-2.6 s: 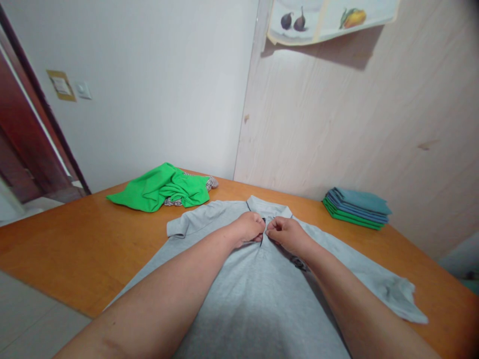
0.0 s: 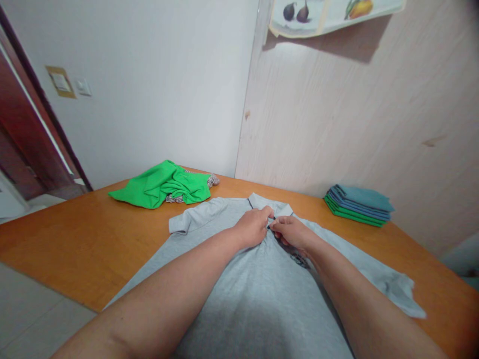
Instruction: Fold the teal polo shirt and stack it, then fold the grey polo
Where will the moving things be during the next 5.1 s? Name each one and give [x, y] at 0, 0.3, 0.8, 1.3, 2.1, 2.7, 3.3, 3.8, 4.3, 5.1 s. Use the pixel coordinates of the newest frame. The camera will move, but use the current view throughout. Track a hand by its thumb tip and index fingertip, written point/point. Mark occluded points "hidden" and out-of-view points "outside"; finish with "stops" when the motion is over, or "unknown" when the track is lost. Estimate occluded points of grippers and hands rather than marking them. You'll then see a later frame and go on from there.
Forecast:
grey polo shirt: [259, 287] [259, 288] [260, 288] [260, 286] [259, 286] [258, 285] [255, 277] [254, 272] stops
left hand: [263, 229]/[274, 222] [265, 231]/[268, 231] [264, 229]/[264, 232] [262, 229]/[266, 230] [256, 221]/[257, 227] [259, 220]/[264, 214] [258, 218]/[261, 221] [256, 219]/[260, 219] [258, 220]/[260, 219] [263, 216]/[265, 215]
right hand: [270, 227]/[275, 233] [270, 229]/[275, 233] [271, 236]/[272, 233] [272, 235]/[272, 235] [276, 227]/[271, 226] [274, 224]/[268, 216] [275, 222]/[268, 219] [275, 221]/[269, 219] [277, 221]/[271, 213] [274, 218]/[268, 215]

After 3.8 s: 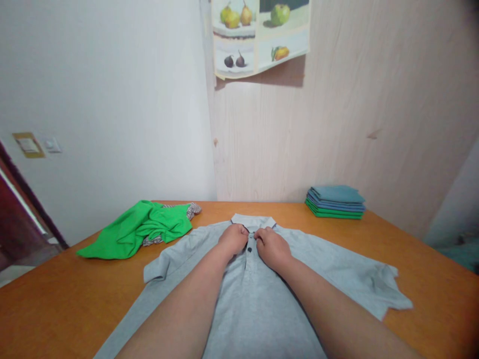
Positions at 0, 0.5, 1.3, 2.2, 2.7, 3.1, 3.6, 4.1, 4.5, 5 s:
left hand: [243, 240]/[247, 240] [245, 241]/[247, 240] [248, 237]/[250, 235] [251, 234]/[247, 232] [251, 235]/[246, 230] [251, 236]/[245, 230] [251, 236]/[244, 229] stops

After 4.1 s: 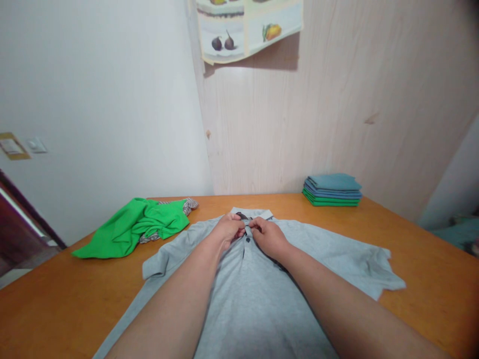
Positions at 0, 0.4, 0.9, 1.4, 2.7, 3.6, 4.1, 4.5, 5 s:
grey polo shirt: [250, 295] [250, 295] [251, 295] [251, 295] [257, 295] [259, 293] [261, 292] [262, 292] [258, 289]
left hand: [250, 226]/[241, 220] [249, 227]/[240, 221] [247, 227]/[240, 219] [246, 229]/[242, 218] [231, 225]/[229, 226] [243, 228]/[239, 222] [242, 220]/[239, 225] [244, 227]/[239, 221] [246, 211]/[243, 208]

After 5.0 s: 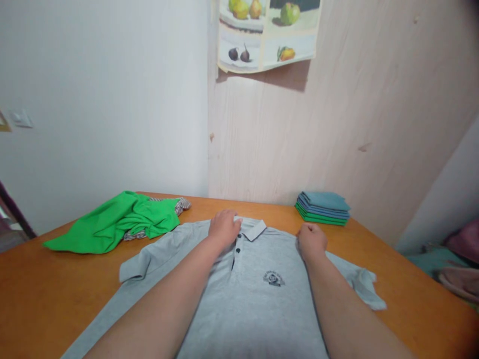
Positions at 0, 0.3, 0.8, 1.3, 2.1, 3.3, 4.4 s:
grey polo shirt: [244, 301] [242, 296] [242, 294] [240, 294] [239, 298] [230, 301] [228, 295]
crumpled green shirt: [117, 221] [117, 221] [117, 221] [117, 221] [117, 221] [117, 221] [128, 212]
left hand: [240, 219]/[238, 215] [254, 218]/[259, 212] [252, 215]/[255, 215] [260, 218]/[262, 218] [251, 224]/[249, 222] unknown

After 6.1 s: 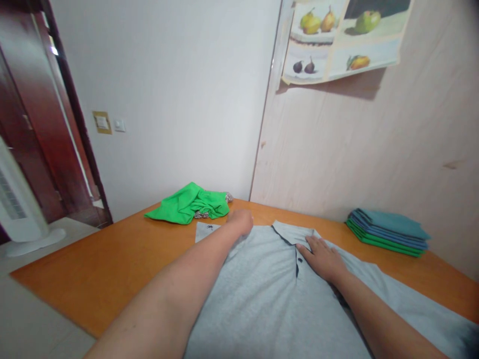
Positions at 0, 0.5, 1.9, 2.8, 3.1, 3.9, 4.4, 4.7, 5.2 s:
grey polo shirt: [279, 305] hidden [283, 310] [282, 266] [280, 265] [287, 278] [291, 290] [292, 294] [294, 309]

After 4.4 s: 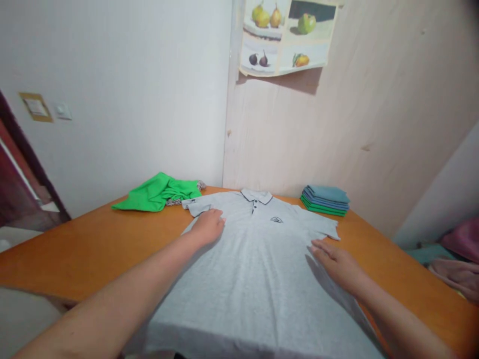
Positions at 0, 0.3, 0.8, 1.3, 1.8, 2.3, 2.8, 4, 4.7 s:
grey polo shirt: [254, 253] [254, 256] [254, 265] [254, 274] [254, 272] [253, 266] [253, 266] [232, 260] [232, 260]
left hand: [225, 220]/[223, 216] [228, 260]/[223, 242] [229, 279]/[221, 252] [226, 307]/[218, 270] [224, 278]/[219, 253] [236, 246]/[232, 240] [236, 223]/[231, 223] [203, 201]/[204, 203] [185, 209]/[185, 207]
right hand: [313, 249]/[310, 244] [304, 272]/[308, 256] [308, 285]/[311, 265] [319, 309]/[319, 281] [307, 288]/[311, 267] [294, 256]/[300, 243] [290, 242]/[294, 234] [246, 218]/[249, 211] [247, 218]/[249, 211]

